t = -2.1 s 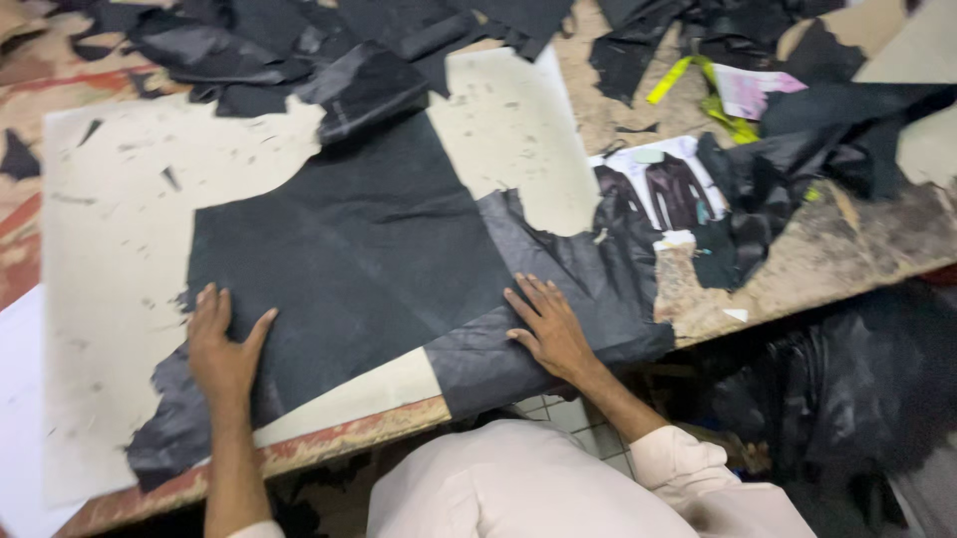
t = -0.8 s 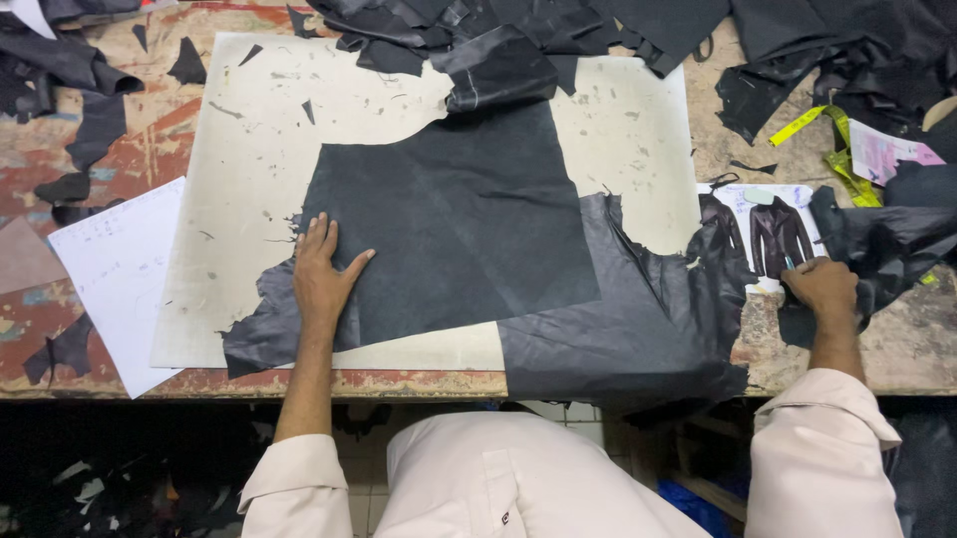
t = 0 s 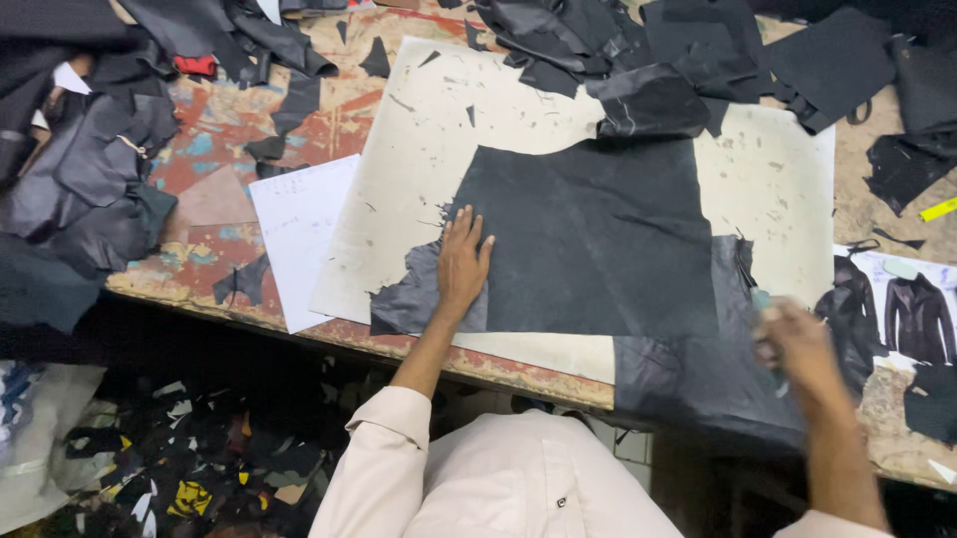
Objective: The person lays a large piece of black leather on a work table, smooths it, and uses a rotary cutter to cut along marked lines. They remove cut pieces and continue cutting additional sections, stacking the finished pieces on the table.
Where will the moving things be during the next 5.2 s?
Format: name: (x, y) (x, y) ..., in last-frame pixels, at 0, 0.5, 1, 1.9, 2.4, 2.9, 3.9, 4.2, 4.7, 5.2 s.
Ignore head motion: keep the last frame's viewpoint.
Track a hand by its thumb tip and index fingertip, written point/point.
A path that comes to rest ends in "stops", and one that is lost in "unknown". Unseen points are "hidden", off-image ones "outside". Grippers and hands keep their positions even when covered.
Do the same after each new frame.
matte black leather pattern piece: (591, 239) (591, 239) (591, 239) (448, 296) (517, 253) (786, 522) (659, 240) (600, 262) (598, 247) (594, 246)
teal cutter knife: (764, 305) (572, 391) (702, 365) (830, 354) stops
left hand: (492, 237)/(477, 215) (480, 284)/(479, 259) (486, 337)/(486, 306) (316, 330)/(305, 323) (560, 362)/(602, 331) (662, 521)/(661, 501) (705, 373)/(698, 404) (590, 384)/(598, 372) (505, 283)/(488, 260) (495, 268)/(474, 244)
right hand: (769, 323)/(760, 315) (568, 402)/(569, 380) (693, 370)/(708, 351) (665, 385)/(662, 371) (676, 397)/(694, 363) outside (559, 315)/(520, 288) (606, 319)/(612, 270) (609, 296)/(612, 250) (608, 292)/(612, 247)

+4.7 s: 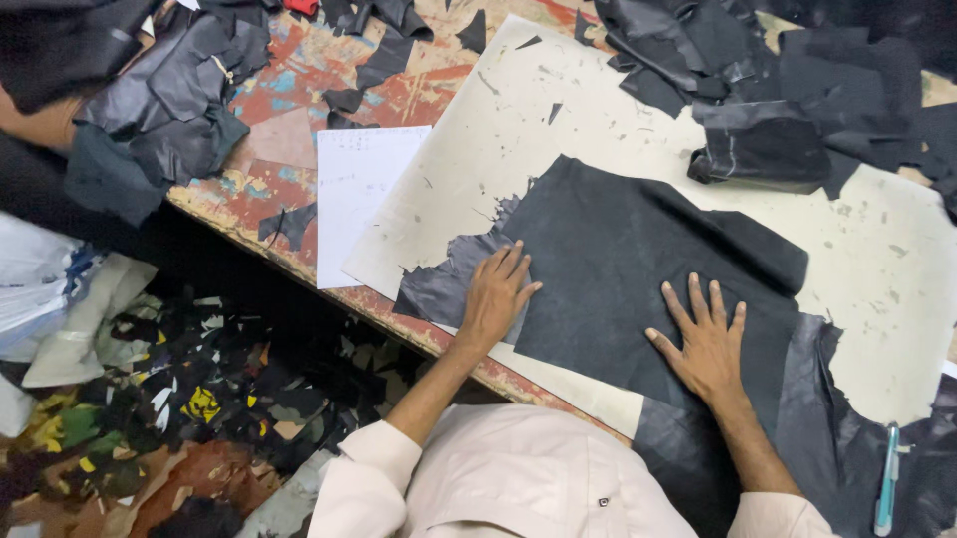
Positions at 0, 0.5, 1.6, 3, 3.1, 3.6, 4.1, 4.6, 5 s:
teal cutter knife: (888, 478) (888, 478) (888, 478) (892, 444) (889, 444) (796, 419) (665, 381) (682, 390) (797, 418)
left hand: (538, 286)/(527, 257) (532, 268)/(517, 236) (540, 272)/(510, 235) (580, 306)/(579, 279) (604, 333)/(605, 309) (613, 344)/(599, 313) (613, 346)/(602, 310) stops
right hand: (647, 332)/(666, 284) (647, 328)/(667, 281) (640, 324)/(661, 279) (870, 449)/(890, 435) (871, 452)/(889, 439) (792, 419)/(765, 391) (662, 382)/(639, 366) (676, 394)/(654, 378) (809, 428)/(771, 406)

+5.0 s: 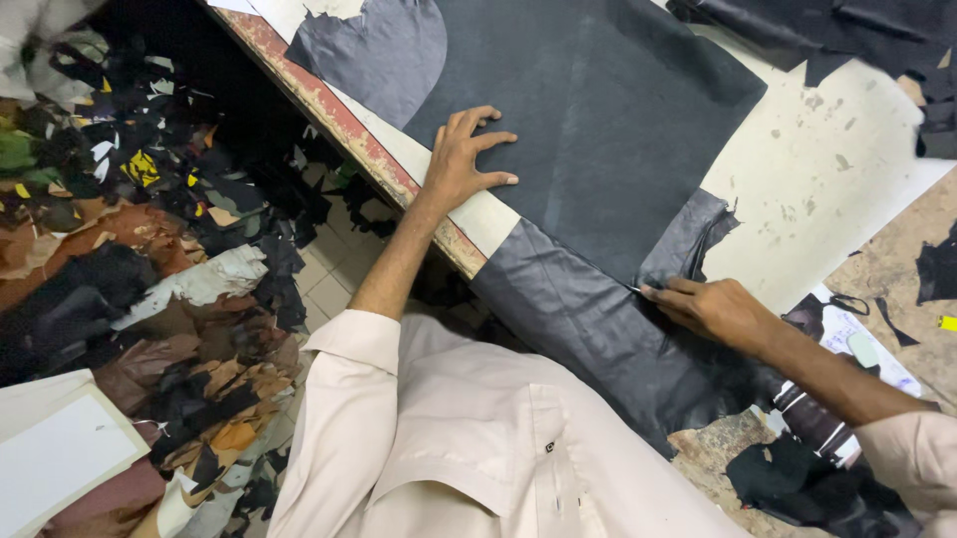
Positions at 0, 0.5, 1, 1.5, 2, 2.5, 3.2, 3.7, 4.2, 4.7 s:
teal cutter knife: (652, 293) (646, 290) (488, 86) outside (429, 21) (414, 108) (339, 96) outside outside outside
small rounded black leather offcut: hidden hidden hidden hidden hidden (401, 91) (369, 61) (296, 55) stops
left hand: (512, 188)/(512, 141) (514, 167)/(512, 130) (434, 5)/outside (442, 27)/(468, 2) (442, 30)/(471, 11) (442, 35)/(467, 16) (457, 16)/(459, 16) (474, 84)/(477, 34) stops
right hand: (665, 312)/(642, 286) (658, 318)/(659, 289) (518, 133)/(517, 98) (465, 40)/(456, 10) (464, 85)/(469, 60) (437, 146)/(457, 124) (353, 137)/(376, 123) outside (495, 12)/(480, 6) outside

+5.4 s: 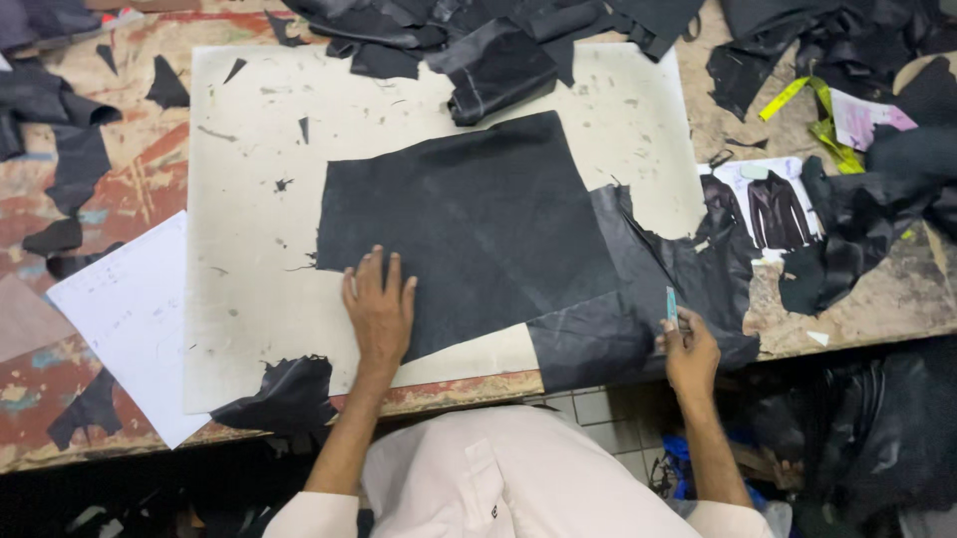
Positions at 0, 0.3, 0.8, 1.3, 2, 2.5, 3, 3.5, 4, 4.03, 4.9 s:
matte black leather pattern piece: (464, 239) (464, 239) (464, 239) (464, 239) (453, 206) (383, 23) hidden hidden hidden hidden hidden
teal cutter knife: (671, 309) (654, 299) (605, 240) (618, 290) (621, 284) (516, 279) (340, 235) (356, 244) (468, 246) (468, 246) (571, 237)
left hand: (413, 280)/(394, 257) (569, 291)/(570, 267) (583, 262)/(580, 219) (580, 265)/(581, 214) (478, 250)/(468, 243) (406, 139)/(406, 101) (322, 257)/(291, 245) (319, 252)/(309, 253) (343, 233)/(332, 216) (360, 231)/(346, 211) (422, 234)/(419, 226)
right hand: (667, 321)/(673, 309) (652, 307)/(657, 287) (599, 240)/(600, 218) (615, 297)/(612, 275) (619, 296)/(622, 275) (517, 287)/(516, 274) (352, 240)/(344, 234) (385, 253)/(370, 240) (485, 259)/(465, 243) (484, 259)/(464, 243) (578, 243)/(559, 235)

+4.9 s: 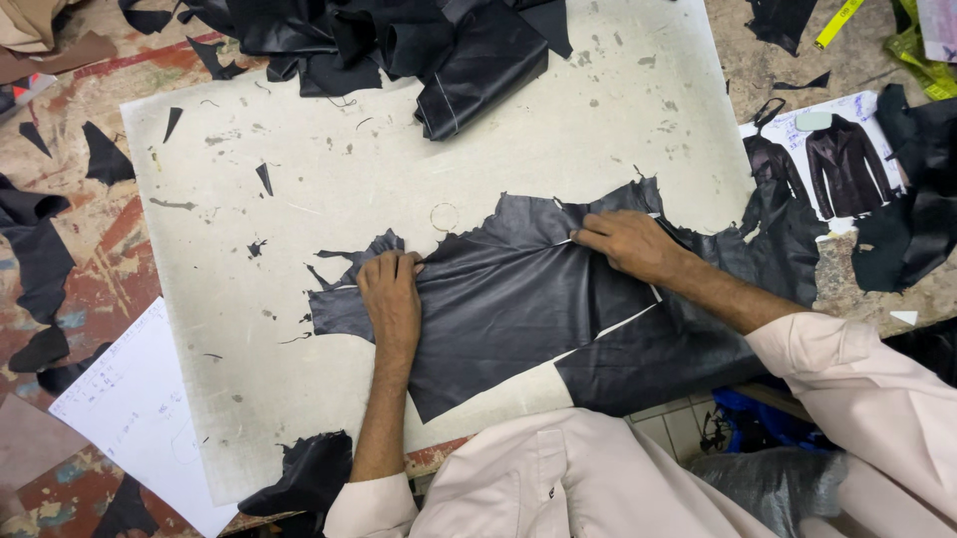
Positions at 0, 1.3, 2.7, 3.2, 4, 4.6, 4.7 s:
large shiny black leather hide: (628, 299) (646, 302) (711, 299) (711, 299) (683, 282) (646, 412) (576, 435)
teal cutter knife: (591, 236) (573, 236) (644, 263) (864, 50) (876, 251) stops
long tapered black leather panel: hidden (495, 320) (481, 313) (624, 178) outside stops
left hand: (420, 263)/(415, 254) (409, 235)/(407, 225) (295, 331)/(265, 303) (448, 340)/(439, 318) (665, 256)/(660, 230) (643, 460)/(634, 430) (503, 513)/(481, 478)
right hand: (599, 241)/(576, 235) (574, 238)/(567, 235) (635, 277)/(640, 284) (813, 47)/(810, 43) (819, 306)/(832, 267) (721, 424)/(702, 398) (713, 422)/(700, 405)

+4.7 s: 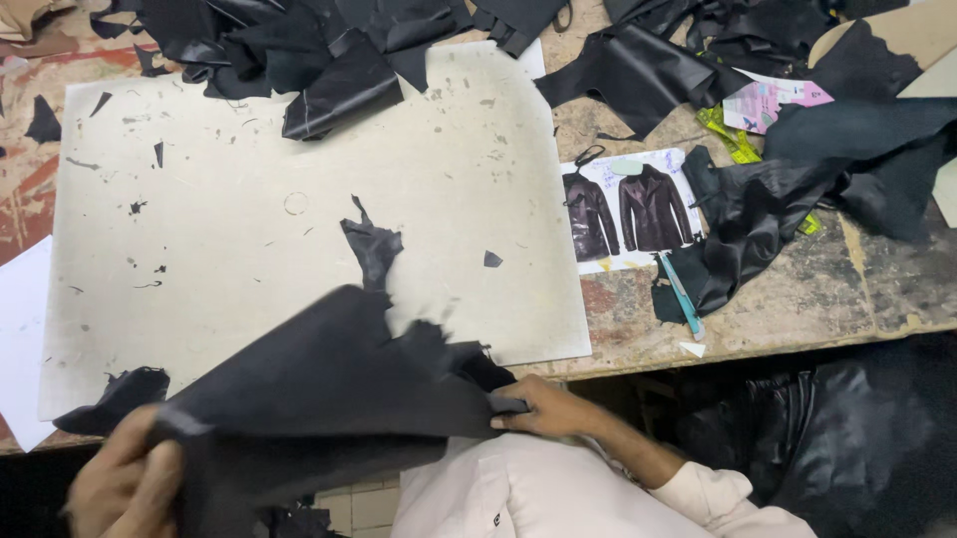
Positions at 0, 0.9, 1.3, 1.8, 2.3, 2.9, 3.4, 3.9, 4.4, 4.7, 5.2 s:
large shiny black leather hide: (329, 396) (306, 248) (316, 254) (312, 268) (325, 269) (330, 258) (339, 260) (318, 261) stops
long tapered black leather panel: (636, 75) (636, 75) (636, 75) (636, 75) (636, 75) (636, 75) (636, 75) (664, 61) (659, 69) (543, 104) (432, 322)
left hand: (176, 413)/(180, 388) (184, 286)/(126, 244) (165, 287)/(136, 277) (452, 306)/(413, 259) (341, 272)/(308, 234) (324, 230)/(295, 200) (227, 226)/(173, 214) (541, 321)/(517, 257) (334, 358)/(389, 298) (414, 364)/(411, 333) (408, 385)/(403, 363)
right hand: (499, 424)/(498, 410) (448, 264)/(460, 221) (479, 307)/(491, 302) (496, 300)/(487, 270) (493, 349)/(478, 327) (375, 337)/(335, 293) (411, 145)/(404, 97) (651, 75)/(671, 34) (623, 97)/(651, 60) (540, 131)/(533, 93) (476, 310)/(438, 279)

